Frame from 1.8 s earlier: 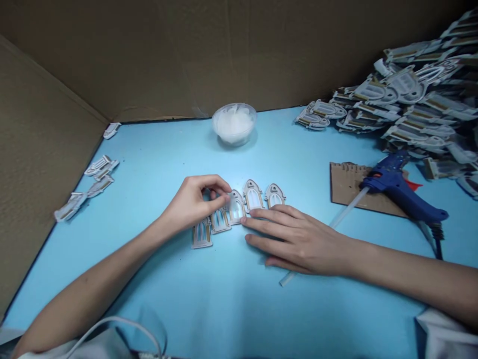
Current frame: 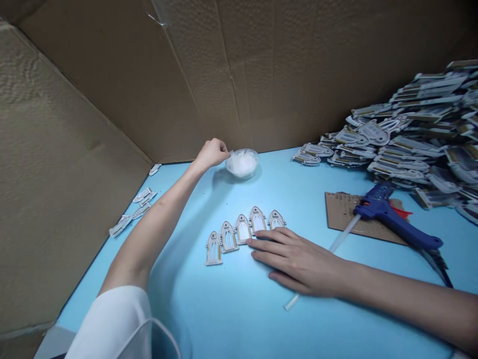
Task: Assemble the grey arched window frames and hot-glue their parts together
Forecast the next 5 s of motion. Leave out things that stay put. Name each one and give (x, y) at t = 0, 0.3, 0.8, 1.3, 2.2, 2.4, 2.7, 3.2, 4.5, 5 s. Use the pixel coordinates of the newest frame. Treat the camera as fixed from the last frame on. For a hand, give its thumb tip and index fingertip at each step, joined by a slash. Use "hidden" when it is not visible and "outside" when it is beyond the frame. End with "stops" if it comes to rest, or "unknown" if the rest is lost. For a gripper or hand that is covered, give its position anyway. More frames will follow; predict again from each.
grey arched window frame: (229, 237) (229, 237) (229, 237) (229, 237) (237, 243) (237, 246) (239, 246) (240, 248) (236, 239) (236, 239)
small translucent film piece: hidden (231, 150) (229, 145) (226, 222) (231, 244) (234, 245) (239, 247) (240, 249) (236, 243) (236, 243)
left hand: (224, 157)/(226, 159) (223, 153)/(227, 154) (223, 148)/(225, 151) (220, 221)/(219, 223) (222, 241)/(225, 246) (226, 245)/(228, 247) (229, 251)/(231, 250) (229, 250)/(233, 252) (225, 162)/(228, 164) (220, 163)/(216, 165)
right hand: (270, 274)/(251, 258) (270, 274)/(252, 259) (270, 274)/(252, 259) (275, 275)/(258, 260) (250, 276)/(243, 264) (250, 274)/(242, 263) stops

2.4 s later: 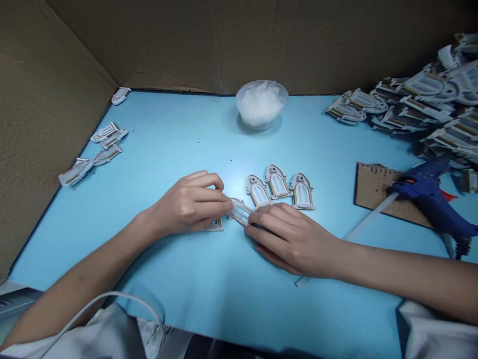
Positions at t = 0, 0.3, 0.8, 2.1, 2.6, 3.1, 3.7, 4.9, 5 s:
small translucent film piece: hidden hidden hidden (242, 100) (236, 86) (212, 211) (218, 212) stops
left hand: (228, 212)/(232, 214) (234, 219)/(234, 217) (233, 217)/(235, 218) (231, 98)/(234, 102) (229, 91)/(222, 95) (211, 204)/(217, 203) (215, 214)/(227, 219) (224, 209)/(220, 205) (226, 211)/(221, 204)
right hand: (256, 244)/(246, 232) (258, 241)/(247, 231) (257, 241)/(247, 232) (257, 241)/(242, 229) (257, 241)/(241, 229) (246, 256)/(226, 241) (245, 261)/(226, 235) stops

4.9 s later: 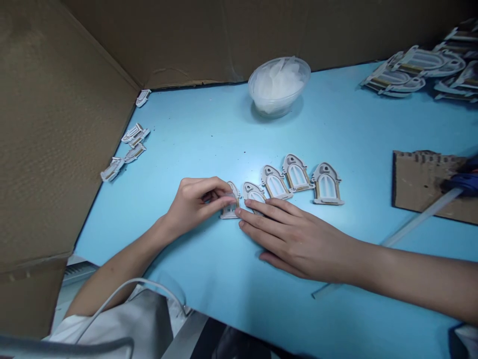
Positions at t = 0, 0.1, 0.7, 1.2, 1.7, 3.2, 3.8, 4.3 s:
grey arched window frame: (326, 184) (326, 184) (326, 184) (326, 184) (326, 184) (314, 162) (307, 158) (295, 173)
grey arched window frame: (230, 201) (230, 201) (231, 206) (227, 213) (224, 204) stops
blue hot glue gun: (466, 179) (466, 179) (466, 179) (466, 179) (458, 164) hidden (380, 148) (378, 122)
left hand: (236, 201)/(231, 197) (238, 203)/(232, 197) (233, 207)/(229, 204) (236, 184)/(231, 184) (291, 158)/(299, 147) (306, 167)/(307, 155) (297, 163)/(297, 153) (284, 180)/(283, 168)
right hand: (259, 255)/(240, 226) (259, 254)/(240, 227) (258, 254)/(241, 226) (288, 231)/(275, 213) outside unknown

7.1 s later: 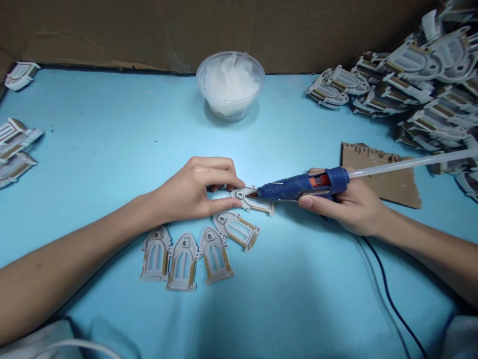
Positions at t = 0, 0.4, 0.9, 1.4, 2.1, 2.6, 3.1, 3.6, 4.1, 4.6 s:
grey arched window frame: (254, 201) (254, 200) (253, 201) (256, 199) (256, 199) (246, 196) (256, 195) stops
blue hot glue gun: (302, 186) (303, 186) (303, 186) (339, 171) (334, 152) (327, 157) (297, 182) stops
left hand: (245, 205)/(250, 192) (245, 205)/(250, 192) (245, 206)/(248, 191) (241, 202)/(253, 186) (232, 193)/(256, 196) (233, 192)/(251, 172) (244, 201)/(240, 181) (244, 201)/(240, 181) (246, 207)/(241, 181) (246, 207)/(241, 182)
right hand: (294, 199)/(317, 206) (294, 197)/(316, 206) (293, 197)/(317, 206) (333, 185)/(306, 189) (326, 155)/(309, 173) (318, 162)/(305, 179) (289, 195)/(299, 201) (286, 195)/(303, 204) stops

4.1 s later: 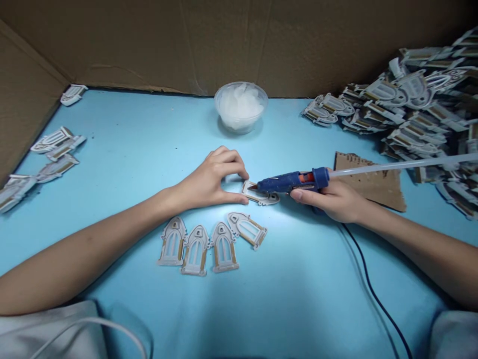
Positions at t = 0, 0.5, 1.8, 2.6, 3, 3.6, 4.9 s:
grey arched window frame: (260, 194) (260, 194) (266, 181) (271, 174) stops
grey arched window frame: (248, 229) (248, 229) (249, 223) (254, 219) (253, 218) (259, 200) (257, 203)
blue hot glue gun: (293, 182) (293, 183) (314, 165) (351, 142) (315, 171) (305, 189) (299, 189)
left hand: (252, 203)/(247, 183) (252, 204)/(248, 183) (240, 207)/(237, 197) (242, 218)/(239, 202) (243, 218)/(245, 203) (247, 200)/(243, 191) (250, 208)/(248, 193)
right hand: (287, 193)/(301, 203) (286, 193)/(302, 203) (308, 170)/(295, 181) (346, 143)/(326, 167) (313, 178)/(299, 193) (300, 198)/(306, 206) (294, 199)/(309, 202)

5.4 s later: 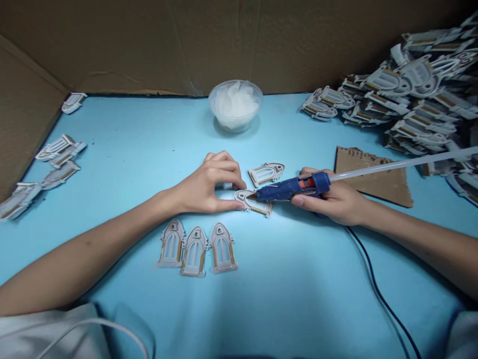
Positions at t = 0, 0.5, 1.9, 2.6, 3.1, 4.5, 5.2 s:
blue hot glue gun: (294, 188) (294, 188) (323, 165) (323, 158) (325, 160) (291, 192) (292, 191)
left hand: (248, 210)/(245, 193) (248, 210)/(246, 193) (249, 208)/(245, 192) (235, 204)/(251, 211) (238, 201)/(253, 192) (245, 216)/(245, 192) (247, 216)/(246, 193)
right hand: (288, 197)/(306, 203) (288, 198)/(306, 203) (323, 168)/(302, 184) (318, 155)/(303, 175) (321, 162)/(307, 181) (284, 201)/(308, 207) (285, 202)/(305, 207)

